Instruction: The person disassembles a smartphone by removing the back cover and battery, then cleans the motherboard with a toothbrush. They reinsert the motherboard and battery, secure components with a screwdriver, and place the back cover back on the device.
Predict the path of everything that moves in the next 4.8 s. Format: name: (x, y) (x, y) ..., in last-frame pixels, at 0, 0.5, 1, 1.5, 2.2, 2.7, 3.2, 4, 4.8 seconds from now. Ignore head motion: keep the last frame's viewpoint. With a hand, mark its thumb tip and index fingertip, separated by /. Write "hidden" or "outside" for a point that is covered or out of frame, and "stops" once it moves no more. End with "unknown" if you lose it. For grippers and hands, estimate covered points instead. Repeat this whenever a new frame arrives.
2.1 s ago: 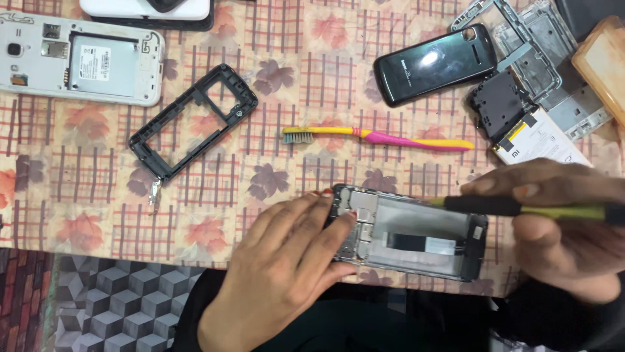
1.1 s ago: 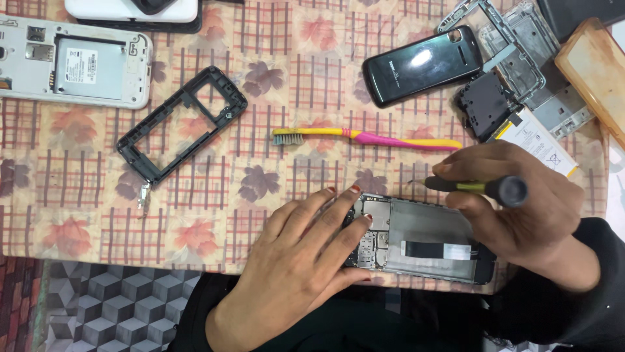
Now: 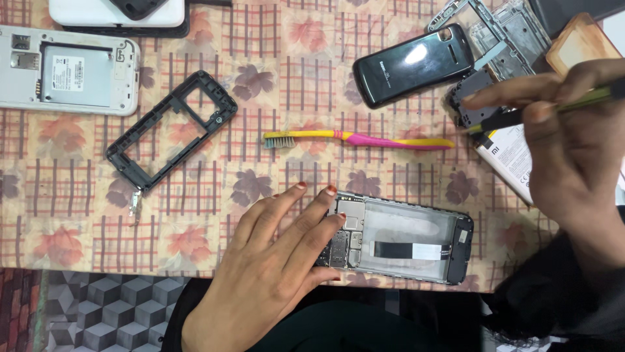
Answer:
green and black screwdriver: (542, 110) (600, 95) (507, 93) (546, 179) (418, 329) (422, 278) (425, 267) (478, 305) (478, 207)
opened smartphone chassis: (396, 239) (395, 239) (392, 238) (394, 240) (393, 237) (388, 242) (388, 242) (384, 239) (393, 244)
black plastic motherboard cover: (476, 96) (476, 96) (469, 96) (429, 205) (349, 244) (349, 248) (354, 236) (389, 288) (395, 195)
smartphone motherboard: (344, 233) (342, 233) (343, 231) (343, 232) hidden hidden (328, 253) (328, 253) (346, 227)
left hand: (336, 276)/(334, 218) (336, 275)/(343, 211) (329, 264)/(333, 199) (323, 262)/(335, 200) (327, 267)/(327, 198) (325, 265)/(335, 202) (309, 250)/(329, 213) (388, 329)/(375, 326) (355, 275)/(342, 205)
right hand: (527, 106)/(529, 98) (529, 92)/(537, 95) (460, 123)/(493, 83) (460, 203)/(505, 189) (362, 295)/(405, 290) (383, 269)/(411, 255) (376, 265)/(418, 250) (408, 290)/(441, 286) (413, 204)/(451, 211)

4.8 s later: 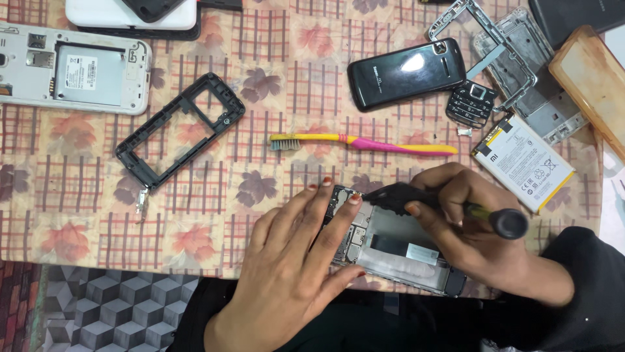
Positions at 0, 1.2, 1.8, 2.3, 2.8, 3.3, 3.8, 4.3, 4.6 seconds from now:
green and black screwdriver: (478, 212) (478, 190) (482, 184) (481, 186) (480, 190) (476, 192) (480, 191) (453, 294) (465, 294)
black plastic motherboard cover: (398, 198) (398, 195) (400, 193) (399, 195) (399, 196) (396, 198) (392, 198) (372, 229) (334, 219)
smartphone motherboard: (350, 227) (341, 230) (321, 243) (327, 238) (323, 243) (343, 244) (345, 239) stops
left hand: (357, 275)/(348, 204) (332, 253)/(328, 213) (305, 241)/(326, 231) (295, 228)/(314, 198) (330, 279)/(327, 218) (360, 300)/(366, 216) (346, 273)/(347, 204) (349, 279)/(364, 244) (333, 245)/(330, 234)
right hand: (416, 207)/(453, 215) (430, 196)/(451, 208) (433, 192)/(451, 206) (430, 193)/(453, 206) (429, 194)/(454, 206) (427, 197)/(449, 209) (424, 201)/(454, 207) (404, 237)/(443, 260) (391, 255)/(435, 257)

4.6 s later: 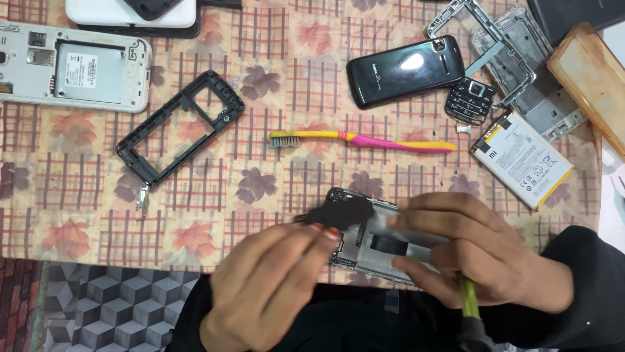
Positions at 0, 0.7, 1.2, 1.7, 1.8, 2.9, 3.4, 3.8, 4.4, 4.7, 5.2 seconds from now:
green and black screwdriver: (468, 291) (441, 294) (540, 215) (426, 176) (436, 171) stops
black plastic motherboard cover: (337, 214) (316, 203) stops
white Mi battery: (522, 158) (522, 158) (522, 158) (522, 158) (509, 160) (542, 155) (469, 196) (435, 221) (429, 239) (412, 239) (405, 229)
left hand: (335, 241)/(333, 230) (334, 246)/(329, 225) (298, 221)/(284, 195) (240, 198)/(227, 173) (287, 235)/(277, 211) (389, 299)/(377, 263) (391, 305)/(407, 277) (385, 297)/(398, 279) (385, 294)/(393, 273) (339, 238)/(340, 221) (345, 255)/(348, 233)
right hand: (394, 251)/(439, 254) (381, 263)/(421, 263) (457, 199)/(494, 217) (416, 189)/(427, 168) (449, 175)/(462, 154) (522, 171)/(523, 150) (484, 195)/(518, 159) (451, 231)/(443, 208) (443, 230)/(414, 209) (426, 285)/(410, 270) (404, 276)/(386, 255)

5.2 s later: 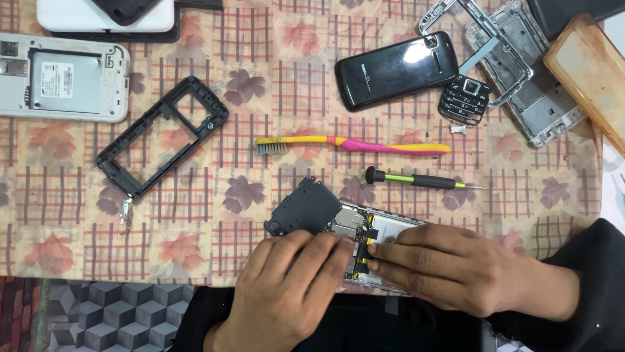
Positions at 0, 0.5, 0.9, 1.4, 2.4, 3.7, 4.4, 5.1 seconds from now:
white Mi battery: (391, 240) (392, 235) (392, 235) (392, 236) (382, 264) (383, 263) (380, 265) (381, 270)
left hand: (339, 263)/(340, 241) (356, 268)/(345, 244) (357, 268)/(344, 249) (377, 276)/(348, 244) (370, 283)/(346, 258) (372, 287)/(342, 255) (373, 289)/(345, 259) (379, 292)/(352, 256)
right hand: (401, 280)/(380, 261) (393, 277)/(387, 259) (400, 278)/(387, 259) (397, 277)/(386, 261) (372, 292)/(371, 232) (373, 306)/(374, 246) (372, 302)/(376, 236) (375, 304)/(376, 236)

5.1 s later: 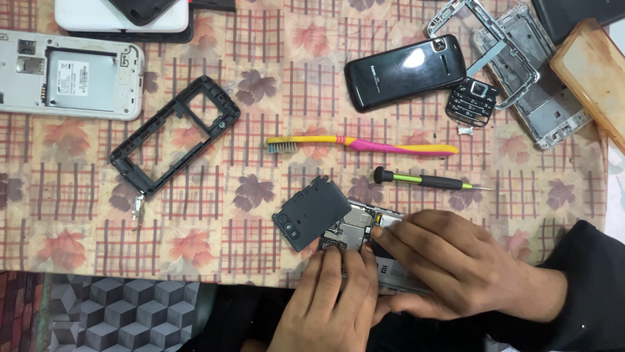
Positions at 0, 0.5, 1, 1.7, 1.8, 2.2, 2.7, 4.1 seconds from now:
green and black screwdriver: (430, 181) (430, 181) (430, 181) (430, 181) (430, 181) (430, 181) (430, 181) (498, 130)
opened smartphone chassis: (395, 252) (393, 244) (398, 245) (395, 246) (395, 248) (395, 249) (396, 248) (404, 243)
black plastic motherboard cover: (311, 213) (309, 203) (348, 231) (345, 231) (345, 232) (343, 235) (344, 238) (348, 233)
white Mi battery: (392, 266) (407, 252) (434, 249) stops
left hand: (387, 289)/(360, 252) (316, 242)/(297, 219) (344, 269)/(345, 256) (361, 277)/(343, 257) (361, 276)/(343, 257) (361, 276)/(340, 261) (347, 282)/(339, 247) (339, 277)/(343, 256)
right hand: (384, 300)/(386, 233) (376, 301)/(369, 239) (408, 243)/(408, 213) (390, 275)/(371, 246) (390, 276)/(372, 248) (389, 273)/(370, 246) (401, 261)/(370, 238) (488, 155)/(495, 126)

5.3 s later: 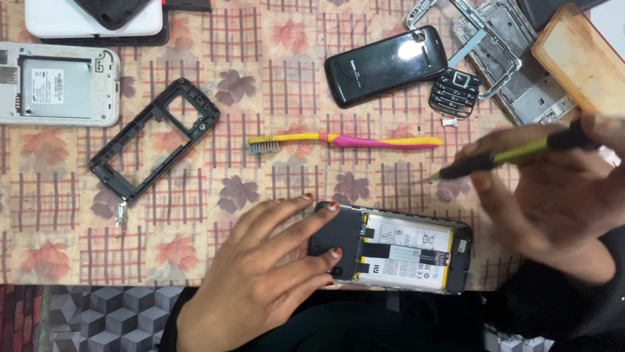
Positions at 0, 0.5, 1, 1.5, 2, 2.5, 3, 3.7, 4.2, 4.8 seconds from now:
green and black screwdriver: (503, 156) (443, 203) (437, 204) (421, 233) (410, 239) (429, 237) (418, 223) (500, 154) (499, 159) (430, 253)
black plastic motherboard cover: (336, 242) (342, 242) (341, 243) (341, 243) (341, 242) (341, 241) (343, 243) (345, 242) (343, 243) (349, 242)
left hand: (328, 288)/(334, 261) (336, 291)/(343, 263) (337, 292)/(343, 263) (335, 292)/(341, 264) (336, 291)/(341, 265) (338, 289)/(338, 262) (338, 288)/(335, 262) (330, 291)/(325, 263) (329, 293)/(320, 267) (331, 295)/(330, 271)
right hand: (483, 171)/(581, 122) (436, 225)/(491, 184) (426, 220)/(491, 175) (411, 253)/(439, 234) (411, 253)/(406, 214) (398, 261)/(425, 228) (403, 246)/(430, 218) (479, 183)/(533, 126) (479, 194)/(552, 141) (487, 254)/(419, 262)

